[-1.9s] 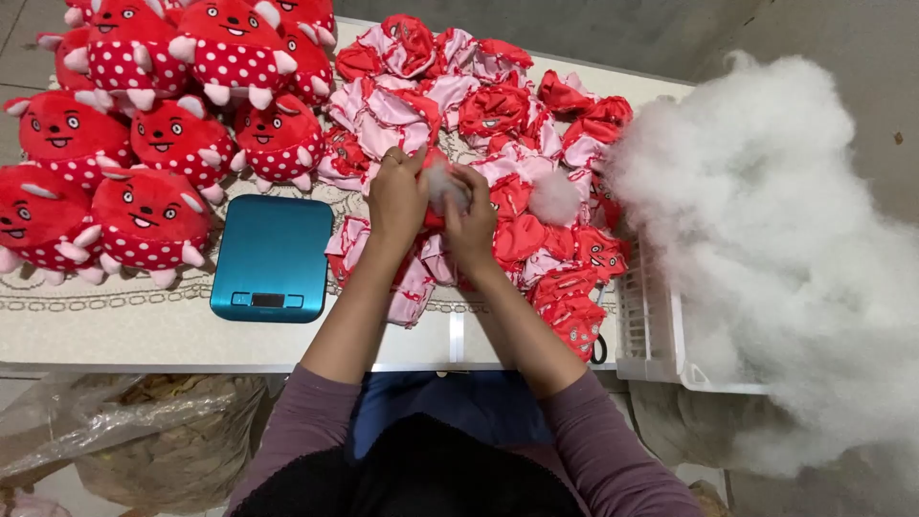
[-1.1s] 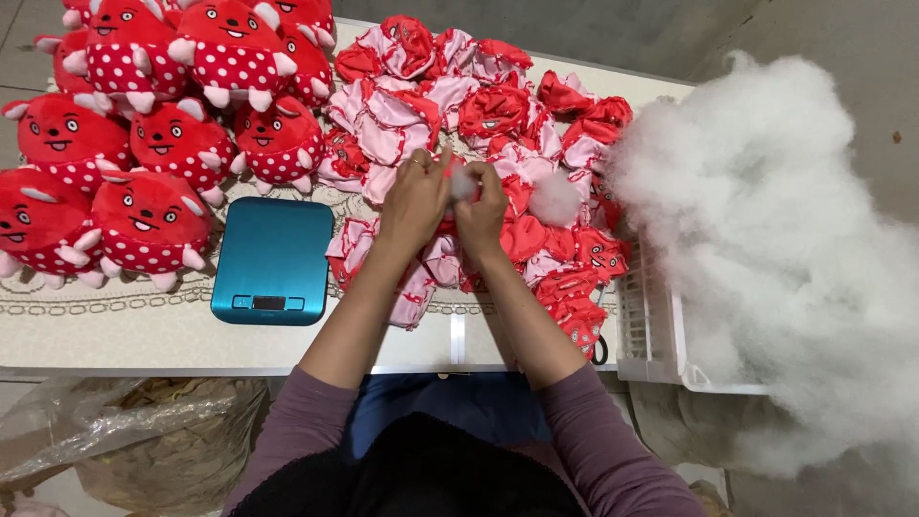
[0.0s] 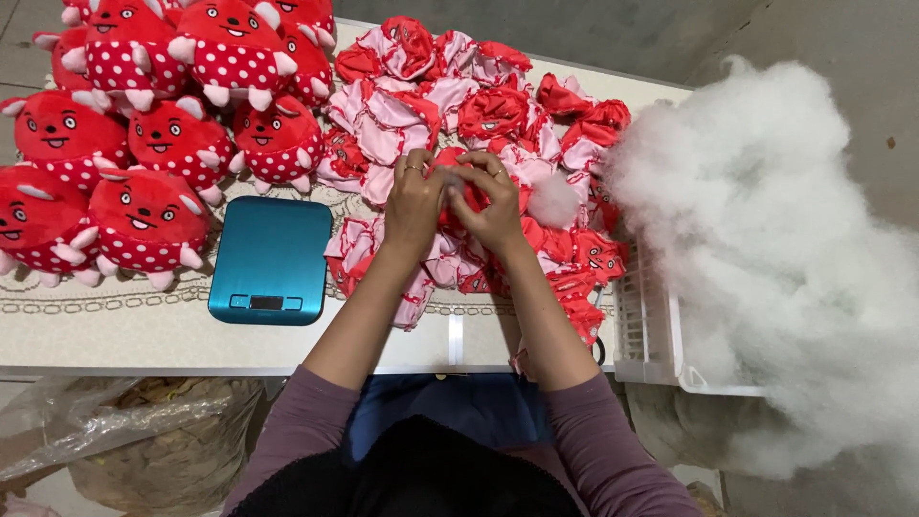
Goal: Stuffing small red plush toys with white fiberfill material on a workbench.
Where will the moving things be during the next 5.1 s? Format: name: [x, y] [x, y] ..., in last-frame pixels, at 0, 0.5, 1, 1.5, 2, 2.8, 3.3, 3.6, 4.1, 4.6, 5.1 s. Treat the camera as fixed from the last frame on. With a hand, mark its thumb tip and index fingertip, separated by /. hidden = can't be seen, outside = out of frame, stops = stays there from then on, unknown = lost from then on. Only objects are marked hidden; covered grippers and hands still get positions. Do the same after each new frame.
red polka-dot plush toy shell: [458, 187] [458, 188] [453, 187] [467, 171] [451, 166] [472, 178] [476, 174] [450, 195] [464, 206] [495, 208] [495, 201]
white fiberfill ball: [551, 201] [551, 201] [551, 201] [551, 201] [551, 201] [551, 201] [551, 201] [551, 201] [551, 201] [550, 196] [529, 201]
left hand: [449, 183]/[446, 185] [454, 182]/[451, 182] [434, 170]/[438, 166] [468, 190]/[473, 181] [442, 169]/[436, 127] [454, 181]/[467, 154] [458, 178]/[470, 156] [426, 184]/[441, 151] [450, 203]/[461, 180] [484, 206]/[492, 155] [506, 209]/[529, 164]
right hand: [451, 189]/[450, 169] [463, 175]/[461, 167] [445, 193]/[443, 154] [467, 171]/[475, 163] [459, 178]/[458, 174] [460, 169]/[464, 167] [454, 162]/[449, 143] [443, 192]/[437, 182] [464, 215]/[461, 195] [522, 202]/[551, 161] [528, 203]/[528, 184]

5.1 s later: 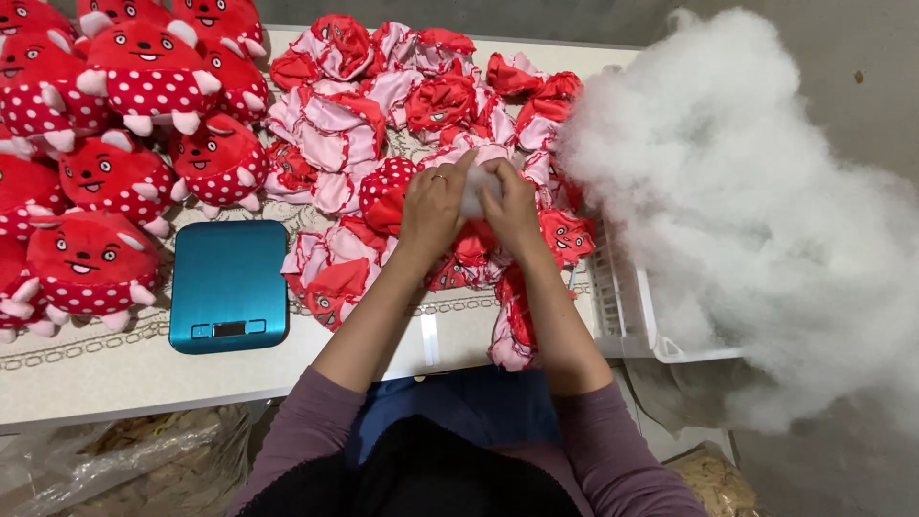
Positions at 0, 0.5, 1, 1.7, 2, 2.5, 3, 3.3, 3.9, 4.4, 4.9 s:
red polka-dot plush toy shell: [388, 195] [388, 195] [388, 195] [388, 195] [388, 195] [388, 195] [388, 195] [388, 195] [388, 209] [379, 204] [371, 211]
white fiberfill ball: [478, 190] [458, 197] [463, 186] [489, 178] [489, 189] [486, 188] [501, 183] [487, 191] stops
small white fiberfill tuft: hidden hidden hidden [413, 164] [436, 191] [438, 192] [389, 164] [402, 174] [435, 161] [411, 186] [415, 190]
left hand: [461, 200]/[474, 151] [447, 178]/[450, 176] [432, 175]/[434, 178] [411, 177]/[409, 129] [421, 177]/[427, 134] [425, 175]/[429, 163] [378, 154]/[380, 140] [400, 176]/[396, 150] [403, 204]/[408, 175] [401, 183]/[401, 177] [402, 181]/[405, 164]
right hand: [482, 191]/[478, 171] [468, 187]/[464, 166] [480, 187]/[483, 182] [468, 183]/[485, 141] [446, 196]/[430, 156] [454, 184]/[444, 171] [450, 198]/[470, 175] [437, 166]/[454, 122] [445, 173]/[431, 161] [418, 197]/[409, 194] [417, 199]/[416, 196]

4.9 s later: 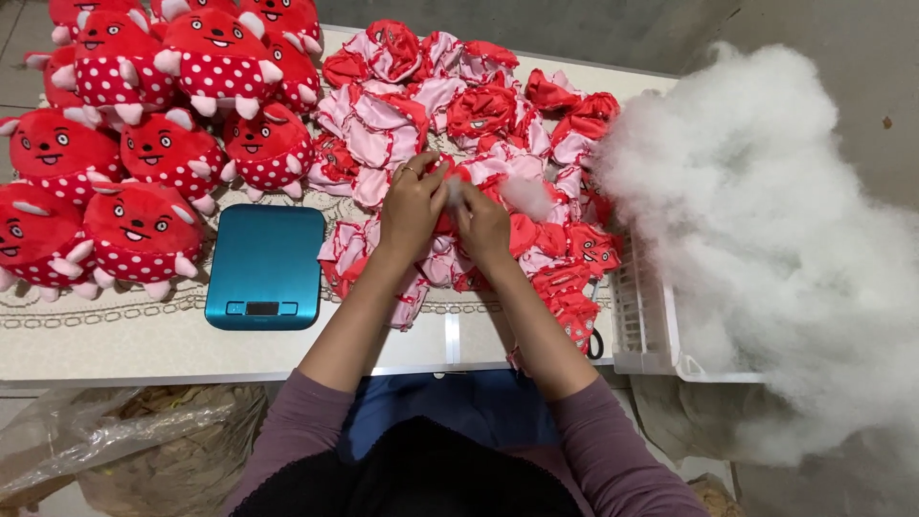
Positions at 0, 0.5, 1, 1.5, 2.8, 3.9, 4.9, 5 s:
red polka-dot plush toy shell: [447, 200] [447, 180] [448, 177] [438, 192] [443, 178] [436, 173] [431, 192] [429, 201]
left hand: [443, 182]/[448, 166] [454, 192]/[457, 173] [449, 187]/[452, 173] [432, 189]/[425, 168] [439, 190]/[431, 149] [429, 189]/[439, 142] [425, 206]/[423, 153] [417, 207]/[418, 167]
right hand: [455, 201]/[454, 198] [465, 179]/[472, 174] [463, 184]/[470, 160] [442, 181]/[440, 173] [451, 187]/[458, 188] [451, 177]/[447, 156] [450, 193]/[431, 157] [443, 209]/[427, 165]

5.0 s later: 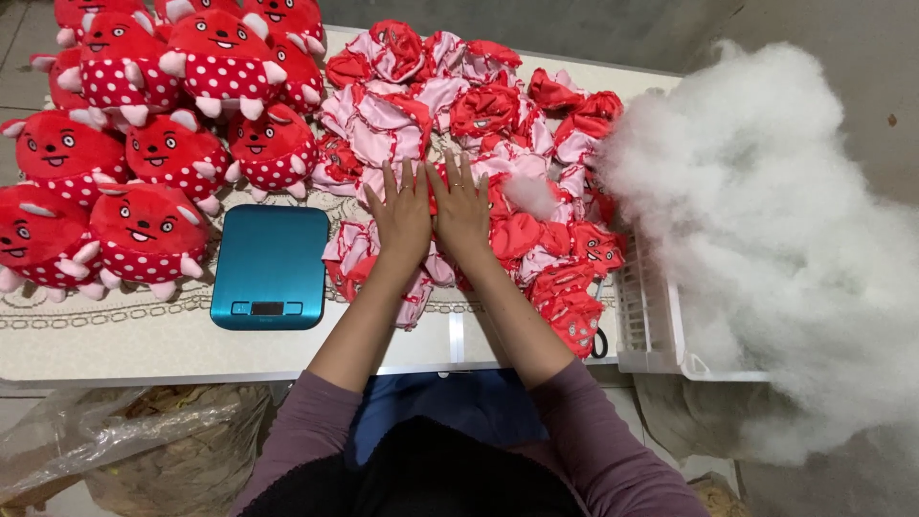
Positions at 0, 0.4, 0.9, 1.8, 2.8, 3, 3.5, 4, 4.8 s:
red polka-dot plush toy shell: [432, 201] [437, 200] [420, 199] [415, 196] [435, 199] [426, 201] [440, 187] stops
white fiberfill ball: [528, 195] [528, 195] [521, 183] [483, 203] [478, 174] [513, 204] stops
small white fiberfill tuft: hidden hidden hidden hidden [461, 172] [439, 185] [442, 202] [449, 205] hidden
left hand: [420, 207]/[421, 167] [423, 218]/[417, 168] [472, 217]/[490, 178] [472, 208]/[476, 190] [429, 216]/[423, 158] [416, 201]/[414, 168] [425, 185]/[422, 160] [434, 203]/[435, 167] [427, 178]/[429, 161]
right hand: [446, 209]/[431, 165] [438, 215]/[438, 168] [525, 200]/[518, 162] [477, 197]/[481, 187] [478, 182]/[459, 164] [439, 201]/[430, 178] [432, 217]/[425, 209] [449, 194]/[454, 179] [432, 213]/[432, 188]

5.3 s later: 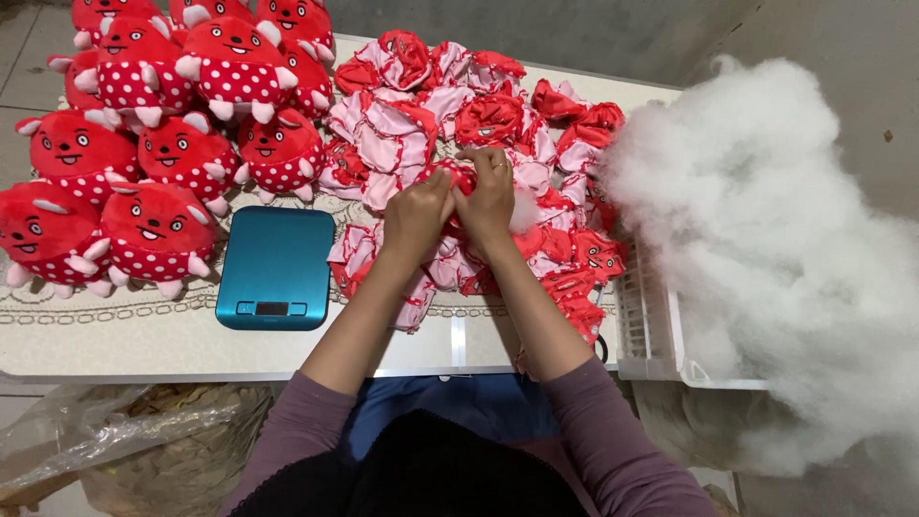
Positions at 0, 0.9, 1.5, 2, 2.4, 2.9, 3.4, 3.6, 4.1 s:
red polka-dot plush toy shell: [454, 185] [441, 183] [442, 191] [417, 195] [449, 179] [434, 190] [433, 190] [435, 192] [438, 198]
left hand: [451, 193]/[452, 176] [443, 191]/[432, 154] [437, 189]/[439, 153] [401, 181]/[414, 129] [443, 191]/[445, 163] [413, 170]/[428, 159] [425, 172]/[436, 169] [417, 177]/[429, 171] [423, 189]/[434, 168]
right hand: [453, 180]/[458, 160] [442, 174]/[448, 171] [444, 168]/[448, 177] [412, 217]/[410, 179] [449, 171]/[443, 172] [454, 179]/[441, 171] [448, 187]/[441, 172] [462, 200]/[445, 170] [455, 197]/[445, 185]

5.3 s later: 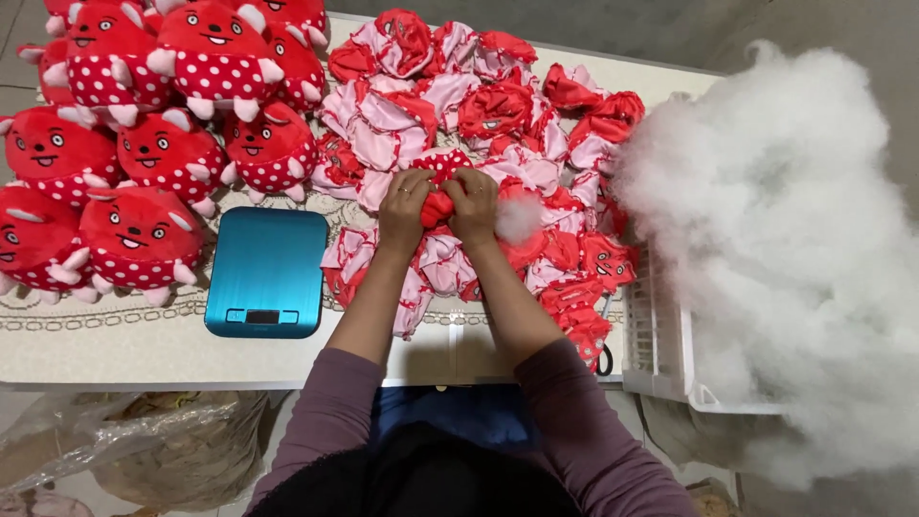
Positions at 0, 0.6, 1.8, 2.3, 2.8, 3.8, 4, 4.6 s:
red polka-dot plush toy shell: [438, 190] [439, 193] [440, 197] [443, 201] [442, 205] [465, 204] [444, 203] [444, 203]
white fiberfill ball: [517, 217] [517, 217] [517, 217] [517, 217] [517, 217] [504, 185] [478, 190] [447, 186]
left hand: [434, 183]/[430, 190] [432, 181]/[429, 187] [426, 182]/[433, 185] [432, 186]/[442, 182] [440, 186]/[444, 184] [495, 237]/[487, 166] [476, 197]/[481, 168] [443, 172]/[448, 140]
right hand: [448, 182]/[447, 188] [452, 176]/[450, 188] [443, 186]/[454, 195] [452, 185]/[446, 178] [451, 183]/[449, 183] [491, 173]/[499, 159] [489, 179]/[477, 154] [454, 175]/[448, 140]

